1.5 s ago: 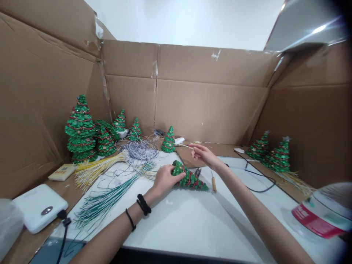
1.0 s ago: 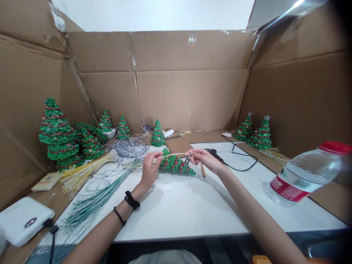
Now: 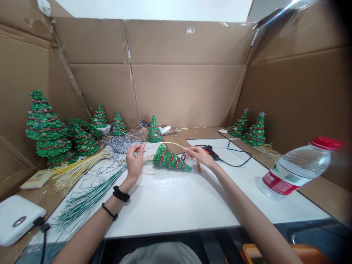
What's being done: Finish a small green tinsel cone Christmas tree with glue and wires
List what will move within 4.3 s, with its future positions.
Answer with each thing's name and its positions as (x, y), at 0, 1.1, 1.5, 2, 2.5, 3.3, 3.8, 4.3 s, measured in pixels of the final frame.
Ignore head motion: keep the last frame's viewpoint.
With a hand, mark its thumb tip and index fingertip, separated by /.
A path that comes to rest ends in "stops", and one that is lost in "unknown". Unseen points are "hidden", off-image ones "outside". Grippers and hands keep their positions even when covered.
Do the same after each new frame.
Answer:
thin pale yellow wire strand: (168, 143) (168, 143) (171, 143) (170, 147) (169, 147) (170, 150) (170, 151) (171, 147)
left hand: (142, 146)/(144, 148) (145, 148)/(147, 147) (148, 149)/(150, 149) (149, 151)/(152, 151) (150, 152)/(152, 150) (150, 152)/(152, 151) (149, 151)/(149, 154) (152, 152)/(152, 153)
right hand: (185, 149)/(186, 158) (187, 146)/(186, 151) (190, 145)/(185, 144) (189, 142)/(185, 142) (184, 148)/(184, 152) (187, 149)/(187, 153) (187, 150)/(190, 155) (190, 143)/(191, 147)

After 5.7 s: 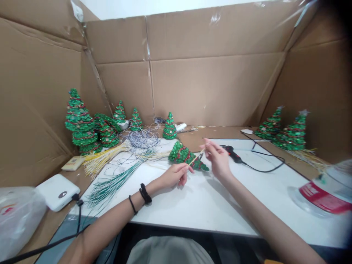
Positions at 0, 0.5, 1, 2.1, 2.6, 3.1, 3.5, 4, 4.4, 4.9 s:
thin pale yellow wire strand: (195, 159) (194, 162) (185, 162) hidden hidden hidden hidden hidden hidden hidden
left hand: (190, 167)/(192, 174) (188, 167)/(191, 174) (185, 165)/(186, 175) (180, 159)/(177, 153) (180, 163)/(177, 157) (181, 164)/(176, 159) (183, 164)/(178, 159) (184, 154)/(179, 159) unknown
right hand: (206, 144)/(204, 141) (217, 141)/(216, 134) (187, 164)/(185, 166) (194, 151)/(194, 155) (193, 152)/(194, 157) (192, 154)/(193, 158) (192, 153)/(194, 160) (196, 151)/(197, 157) stops

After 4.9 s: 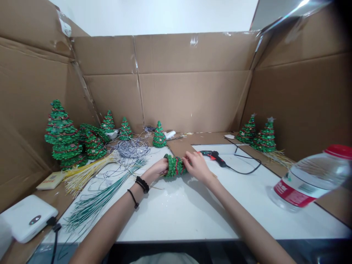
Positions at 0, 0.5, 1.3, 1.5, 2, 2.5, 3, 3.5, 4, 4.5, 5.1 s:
black and orange hot glue gun: (214, 155) (214, 155) (214, 155) (214, 155) (214, 155) (214, 155) (214, 155) (214, 155) (214, 155) (214, 155) (207, 152)
left hand: (173, 166)/(172, 168) (171, 167)/(171, 170) (173, 168)/(177, 170) (170, 168)/(174, 170) (166, 165)/(168, 169) (167, 166)/(170, 170) (170, 167)/(173, 169) (173, 168)/(174, 170) (177, 167)/(177, 170) stops
right hand: (183, 158)/(185, 163) (186, 157)/(188, 161) (187, 156)/(188, 160) (187, 157)/(187, 160) (183, 159)/(185, 163) (186, 158)/(189, 163) (184, 159)/(187, 164) (183, 158)/(185, 163) (181, 162)/(186, 167) (183, 163)/(186, 167) (202, 153)/(205, 153)

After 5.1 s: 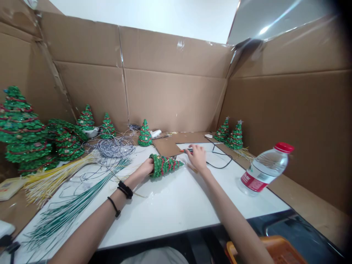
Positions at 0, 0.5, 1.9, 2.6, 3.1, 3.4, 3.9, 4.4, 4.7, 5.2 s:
black and orange hot glue gun: (190, 150) (196, 150) (178, 152) (177, 151) (178, 152) (179, 151) stops
right hand: (185, 151)/(188, 151) (196, 153)/(199, 153) (181, 158)/(179, 149) (181, 158)/(179, 148) (182, 158)/(179, 150) (182, 158)/(180, 149) stops

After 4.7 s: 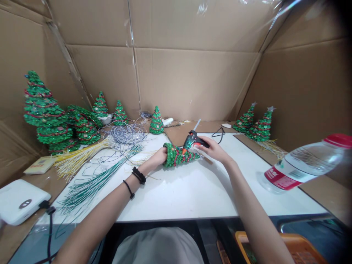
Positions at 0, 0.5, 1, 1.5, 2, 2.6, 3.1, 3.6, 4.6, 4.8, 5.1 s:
black and orange hot glue gun: (193, 139) (194, 138) (194, 139) (196, 139) (206, 140) stops
right hand: (196, 145)/(195, 138) (198, 145)/(195, 136) (198, 145)/(195, 137) (200, 144)/(198, 136) (205, 143)/(209, 144) (192, 140)/(190, 136) (179, 146)/(174, 144) (179, 146)/(175, 145) (178, 149)/(173, 146) stops

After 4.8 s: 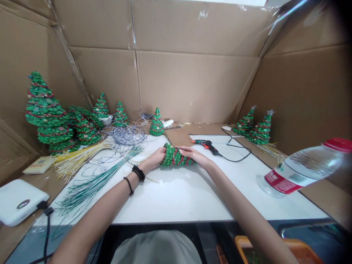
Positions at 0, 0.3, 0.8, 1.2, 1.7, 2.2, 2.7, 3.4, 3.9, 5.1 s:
left hand: (178, 155)/(178, 158) (177, 156)/(177, 158) (176, 155)/(176, 157) (176, 156)/(176, 158) (177, 156)/(177, 157) (176, 157)/(176, 158) (176, 157)/(176, 157) (176, 156)/(176, 157) (173, 159)/(175, 157) (169, 151)/(170, 154)
right hand: (178, 151)/(173, 148) (178, 151)/(173, 148) (178, 151)/(173, 147) (177, 151)/(173, 148) (178, 150)/(173, 147) (178, 151)/(173, 148) (177, 151)/(173, 149) (178, 151)/(173, 150) (201, 146)/(202, 148) (206, 140)/(207, 141)

